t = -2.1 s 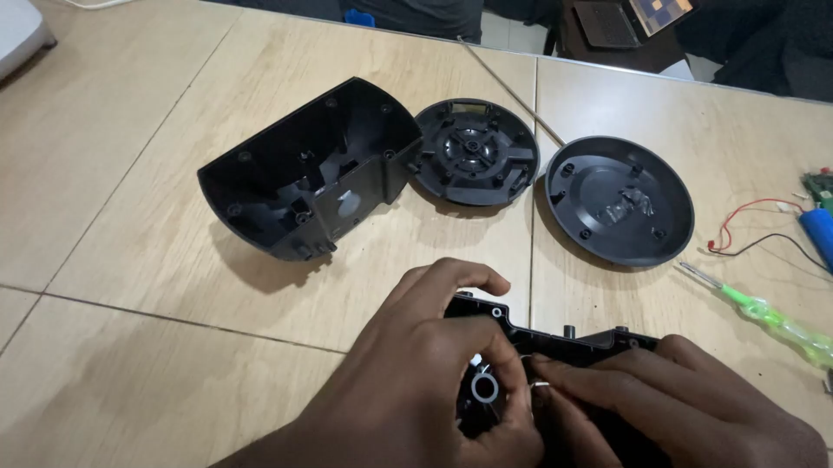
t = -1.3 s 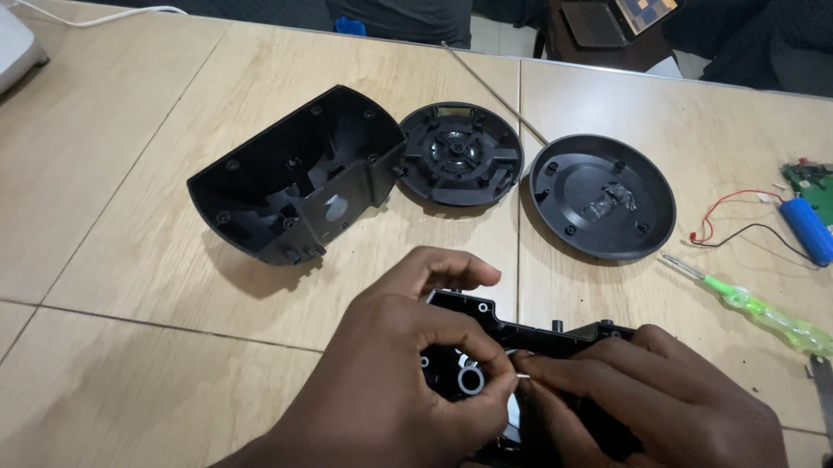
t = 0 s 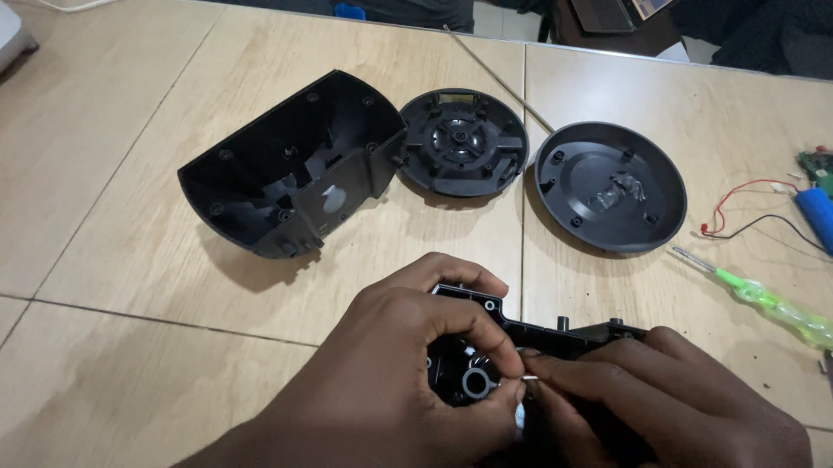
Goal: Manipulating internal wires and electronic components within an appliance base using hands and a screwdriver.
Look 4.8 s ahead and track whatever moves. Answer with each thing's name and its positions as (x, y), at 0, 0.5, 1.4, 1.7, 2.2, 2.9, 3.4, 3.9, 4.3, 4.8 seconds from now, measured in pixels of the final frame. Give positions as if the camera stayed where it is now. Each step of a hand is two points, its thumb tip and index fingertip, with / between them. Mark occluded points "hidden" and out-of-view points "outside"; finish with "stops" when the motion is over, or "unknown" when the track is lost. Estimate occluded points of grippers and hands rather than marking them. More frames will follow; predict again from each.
white and black wires with connector: (530, 378) (532, 381) (516, 376) (515, 377) (518, 374) (517, 372) (545, 381) (517, 367) (526, 370) (525, 369)
left hand: (511, 392)/(520, 379) (509, 380)/(518, 381) (493, 401)/(489, 396) (503, 410)/(492, 398) (497, 402)/(500, 386) (490, 387)/(495, 380) (499, 383)/(500, 377) (495, 384)/(496, 375) (496, 384)/(510, 373) (497, 381)/(505, 365)
right hand: (531, 376)/(522, 375) (539, 408)/(517, 369) (560, 404)/(527, 362) (558, 412)/(526, 368) (554, 392)/(529, 361) (542, 393)/(521, 363) (541, 411)/(523, 347) (535, 404)/(518, 362) (557, 403)/(533, 359) (547, 376)/(529, 345)

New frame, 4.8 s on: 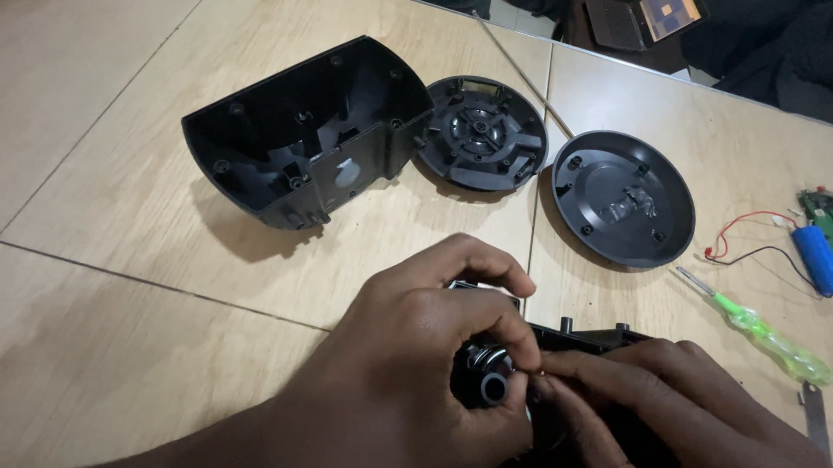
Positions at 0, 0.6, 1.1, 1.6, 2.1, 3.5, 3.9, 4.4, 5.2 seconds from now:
black plastic base housing with speaker: (547, 390) (547, 400) (544, 404) (544, 401) (546, 407) (553, 408) (554, 411) (550, 420) (548, 410)
white and black wires with connector: (541, 373) (557, 383) (553, 383) (550, 379) (555, 386) (570, 395) (563, 404) (551, 406) (567, 392)
left hand: (518, 384)/(530, 368) (544, 402)/(557, 375) (538, 389)/(547, 381) (518, 393)/(538, 363) (537, 399)/(531, 374) (528, 344)/(485, 393) (535, 409)/(487, 402) (546, 387)/(525, 378) (543, 378)/(501, 374)
right hand: (556, 382)/(541, 349) (569, 374)/(544, 350) (576, 364)/(537, 341) (584, 392)/(565, 370) (593, 419)/(559, 421) (622, 378)/(596, 410) (616, 409)/(582, 404) (580, 462)/(550, 424) (588, 449)/(579, 454)

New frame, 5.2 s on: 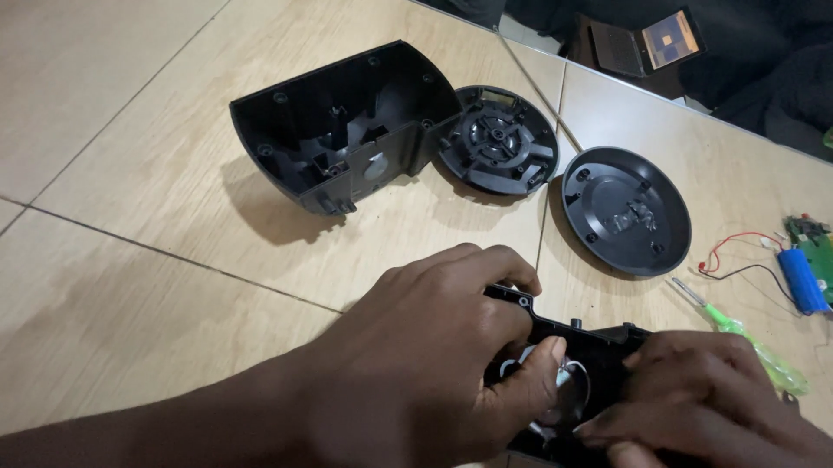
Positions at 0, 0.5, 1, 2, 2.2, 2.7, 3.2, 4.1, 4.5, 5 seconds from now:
black plastic base housing with speaker: (557, 387) (588, 393) (588, 396) (570, 388) (572, 382) (573, 375) (565, 380) (567, 389) stops
white and black wires with connector: (575, 372) (631, 422) (622, 419) (544, 405) (543, 400) (550, 395) (554, 394) (551, 401) (554, 397) (562, 409)
left hand: (561, 351)/(515, 355) (546, 361)/(562, 359) (565, 364)/(567, 347) (537, 384)/(538, 365) (538, 370)/(547, 365) (557, 352)/(576, 331) (564, 352)/(577, 342) (537, 384)/(538, 375) (532, 385)/(539, 363) (539, 362)/(544, 343)
right hand: (591, 426)/(582, 432) (724, 367)/(683, 341) (739, 402)/(718, 370) (576, 383)/(561, 336) (564, 374)/(535, 350) (572, 362)/(553, 355) (564, 364)/(554, 355) (562, 367)/(554, 362) (566, 363)/(560, 363) (559, 366)/(545, 353)

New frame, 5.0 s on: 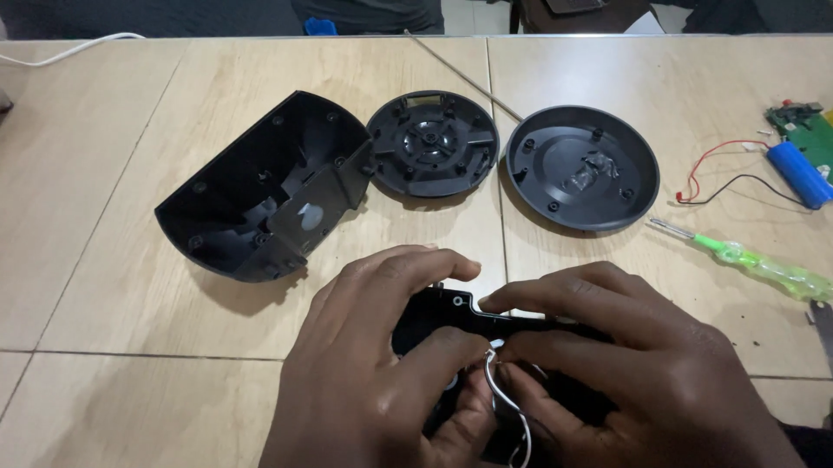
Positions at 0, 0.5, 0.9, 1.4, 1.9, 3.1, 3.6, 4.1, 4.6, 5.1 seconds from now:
white and black wires with connector: (513, 406) (496, 404) (506, 392) (496, 405) (501, 409) (506, 400) (510, 399) (518, 406) stops
left hand: (475, 366)/(476, 345) (488, 377)/(482, 357) (496, 369)/(504, 372) (494, 370)/(478, 341) (484, 380)/(487, 354) (481, 384)/(492, 367) (477, 371)/(478, 355) (491, 377)/(485, 350) (475, 368)/(487, 329) (487, 363)/(487, 339)
right hand: (506, 361)/(492, 350) (495, 376)/(493, 372) (501, 361)/(495, 357) (514, 361)/(508, 350) (519, 356)/(503, 351) (515, 370)/(498, 358) (513, 370)/(499, 352) (511, 375)/(490, 363) (524, 362)/(511, 348) (513, 374)/(499, 352)

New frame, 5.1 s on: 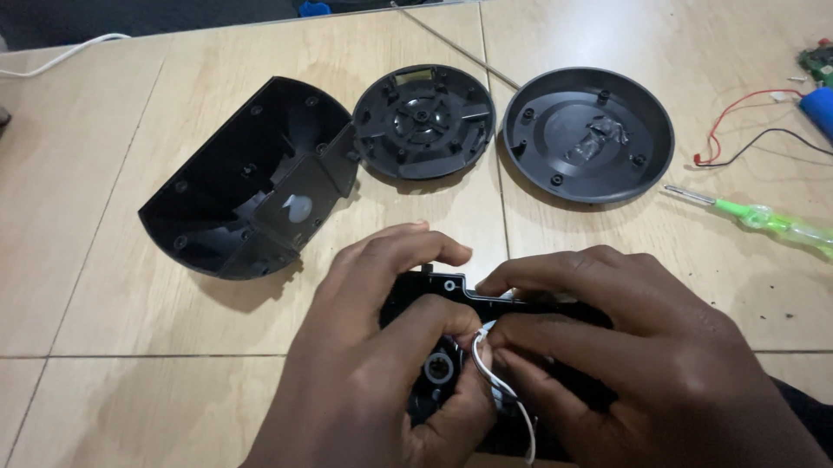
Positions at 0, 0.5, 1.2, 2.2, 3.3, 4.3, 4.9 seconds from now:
white and black wires with connector: (509, 391) (500, 379) (497, 388) (506, 385) (503, 384) (575, 371) (562, 375)
left hand: (468, 349)/(468, 323) (456, 336)/(456, 324) (471, 343)/(468, 330) (480, 339)/(479, 322) (477, 344)/(502, 337) (494, 322)/(500, 334) (484, 350)/(472, 360)
right hand: (500, 358)/(486, 335) (514, 342)/(501, 332) (500, 353)/(491, 339) (508, 346)/(499, 328) (511, 349)/(506, 335) (523, 329)/(531, 333) (518, 332)/(524, 327)

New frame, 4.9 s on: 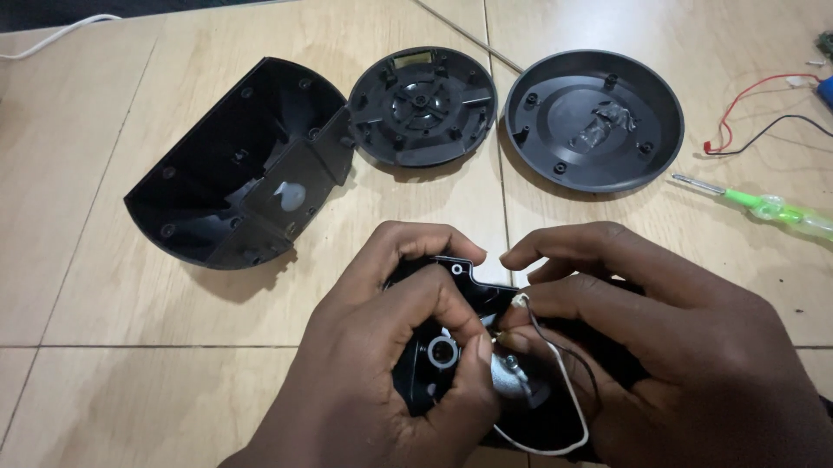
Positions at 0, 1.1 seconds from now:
white and black wires with connector: (566, 374) (537, 373)
left hand: (484, 348)/(472, 358) (486, 347)/(484, 343)

